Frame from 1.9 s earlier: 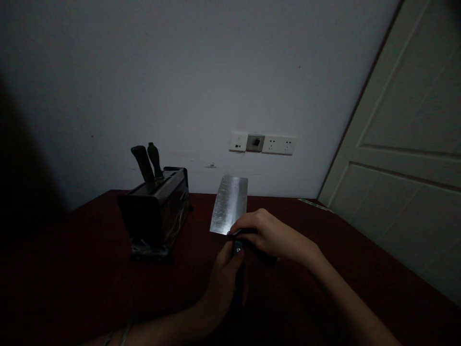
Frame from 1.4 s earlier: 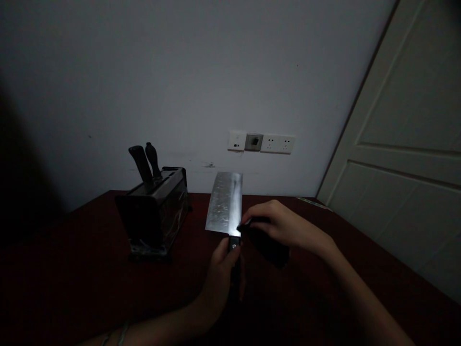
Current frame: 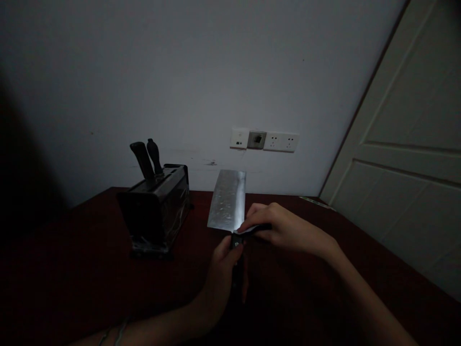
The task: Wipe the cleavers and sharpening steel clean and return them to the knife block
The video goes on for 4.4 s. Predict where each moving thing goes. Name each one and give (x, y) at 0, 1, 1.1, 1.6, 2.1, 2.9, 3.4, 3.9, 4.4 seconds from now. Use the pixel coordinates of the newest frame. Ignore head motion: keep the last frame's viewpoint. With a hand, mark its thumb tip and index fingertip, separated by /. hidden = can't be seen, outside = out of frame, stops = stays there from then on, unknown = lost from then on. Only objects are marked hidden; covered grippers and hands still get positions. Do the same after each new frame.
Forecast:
steel cleaver with black handle: (230, 215) (231, 211) (231, 211) (229, 212) (230, 211) (231, 212) (234, 216) (227, 202) (225, 204)
black and white cleaning cloth: (258, 234) (264, 237) (262, 237) (259, 236) (261, 240) (261, 244) (266, 244) (280, 247) (285, 263)
left hand: (244, 242)/(244, 248) (245, 242)/(244, 250) (245, 243)/(244, 250) (243, 242)/(243, 250) (244, 242)/(244, 253) (248, 246)/(246, 255) (249, 248)/(249, 257) (241, 235)/(242, 241) (240, 231)/(240, 236)
right hand: (252, 234)/(236, 237) (254, 225)/(238, 226) (252, 229)/(237, 231) (254, 232)/(238, 243) (257, 233)/(238, 244) (253, 235)/(237, 244) (261, 238)/(241, 248) (269, 232)/(252, 236) (268, 237)/(262, 243)

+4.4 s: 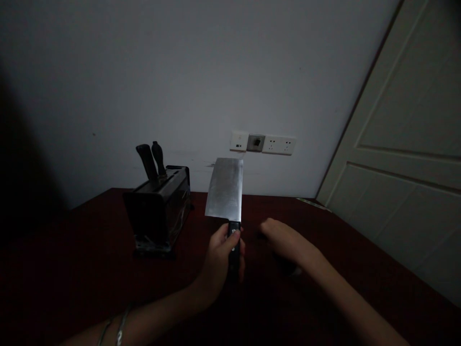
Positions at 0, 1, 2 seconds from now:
steel cleaver with black handle: (227, 204) (224, 207) (232, 226)
black and white cleaning cloth: (284, 259) (260, 296) (260, 296)
left hand: (242, 229)/(242, 234) (238, 223)/(240, 224) (240, 229)/(246, 232)
right hand: (267, 236)/(262, 242) (257, 260)/(254, 250) (244, 258)/(235, 238)

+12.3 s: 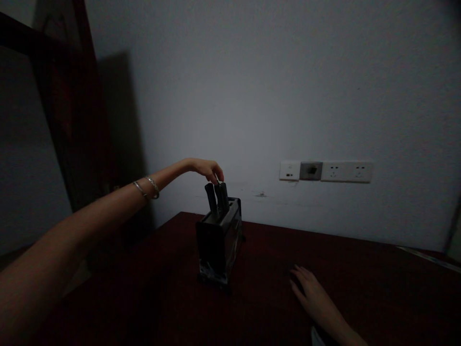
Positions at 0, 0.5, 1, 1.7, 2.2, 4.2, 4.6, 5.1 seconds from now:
sharpening steel with black handle: (218, 193) (218, 193) (219, 193) (218, 185) (219, 179) (302, 102) (381, 210) (360, 229)
left hand: (216, 185)/(222, 183) (214, 189)/(221, 189) (216, 191)/(220, 191) (217, 182)/(223, 182) (217, 162)/(222, 162) (288, 64)/(300, 43) (348, 200)/(380, 191) (336, 257)/(355, 244)
right hand: (292, 282)/(290, 273) (292, 282)/(290, 272) (293, 281)/(290, 272) (293, 281)/(290, 272) (293, 281)/(290, 271) (367, 229)/(346, 228) (377, 220)/(342, 221) (357, 224)/(347, 223)

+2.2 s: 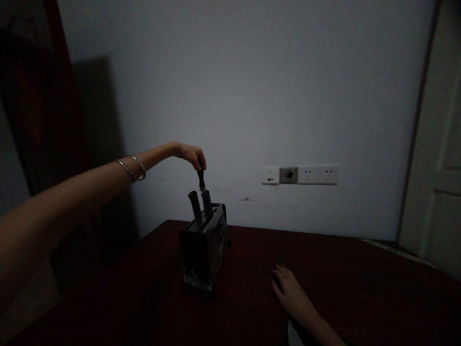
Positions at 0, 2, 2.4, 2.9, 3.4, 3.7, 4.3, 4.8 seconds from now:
black and white cleaning cloth: (299, 334) (299, 334) (299, 334) (299, 334) (299, 334) (299, 334) outside (280, 246)
sharpening steel with black handle: (202, 187) (265, 123) (322, 214) (316, 229) (307, 229) (314, 242) (332, 284) (339, 284)
left hand: (200, 171)/(205, 171) (250, 93)/(259, 76) (299, 207)/(319, 200) (297, 256)/(308, 244) (311, 294)/(315, 270) (324, 334)/(333, 308) outside (277, 249)/(281, 248)
right hand: (273, 281)/(272, 272) (319, 229)/(306, 229) (326, 221)/(302, 224) (315, 225)/(308, 224) (308, 229)/(300, 231) (316, 244)/(308, 248) (334, 283)/(323, 289) (338, 282)/(329, 287)

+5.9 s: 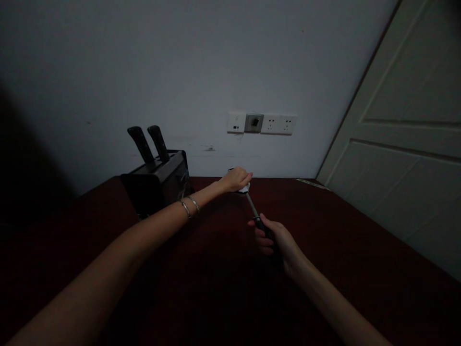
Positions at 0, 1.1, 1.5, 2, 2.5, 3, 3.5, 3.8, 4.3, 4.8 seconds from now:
black and white cleaning cloth: (241, 185) (263, 201) (256, 184) (249, 173) (258, 179) (267, 199) (269, 193) (261, 180) (252, 164) (245, 154)
sharpening steel with black handle: (257, 217) (267, 214) (267, 213) (267, 216) (272, 212) (273, 212) (276, 209) (273, 211) (271, 212) (269, 212)
left hand: (252, 176)/(246, 183) (280, 198)/(266, 203) (271, 181)/(258, 186) (263, 168)/(251, 175) (274, 174)/(260, 180) (286, 198)/(272, 203) (286, 190)/(273, 195) (275, 178)/(263, 183) (267, 156)/(254, 165) (249, 135)/(244, 148)
right hand: (257, 214)/(251, 223) (268, 212)/(261, 220) (268, 211)/(263, 220) (268, 213)/(261, 222) (274, 210)/(266, 218) (275, 210)/(268, 218) (278, 206)/(271, 215) (274, 209)/(267, 218) (274, 210)/(265, 220) (273, 211)/(262, 220)

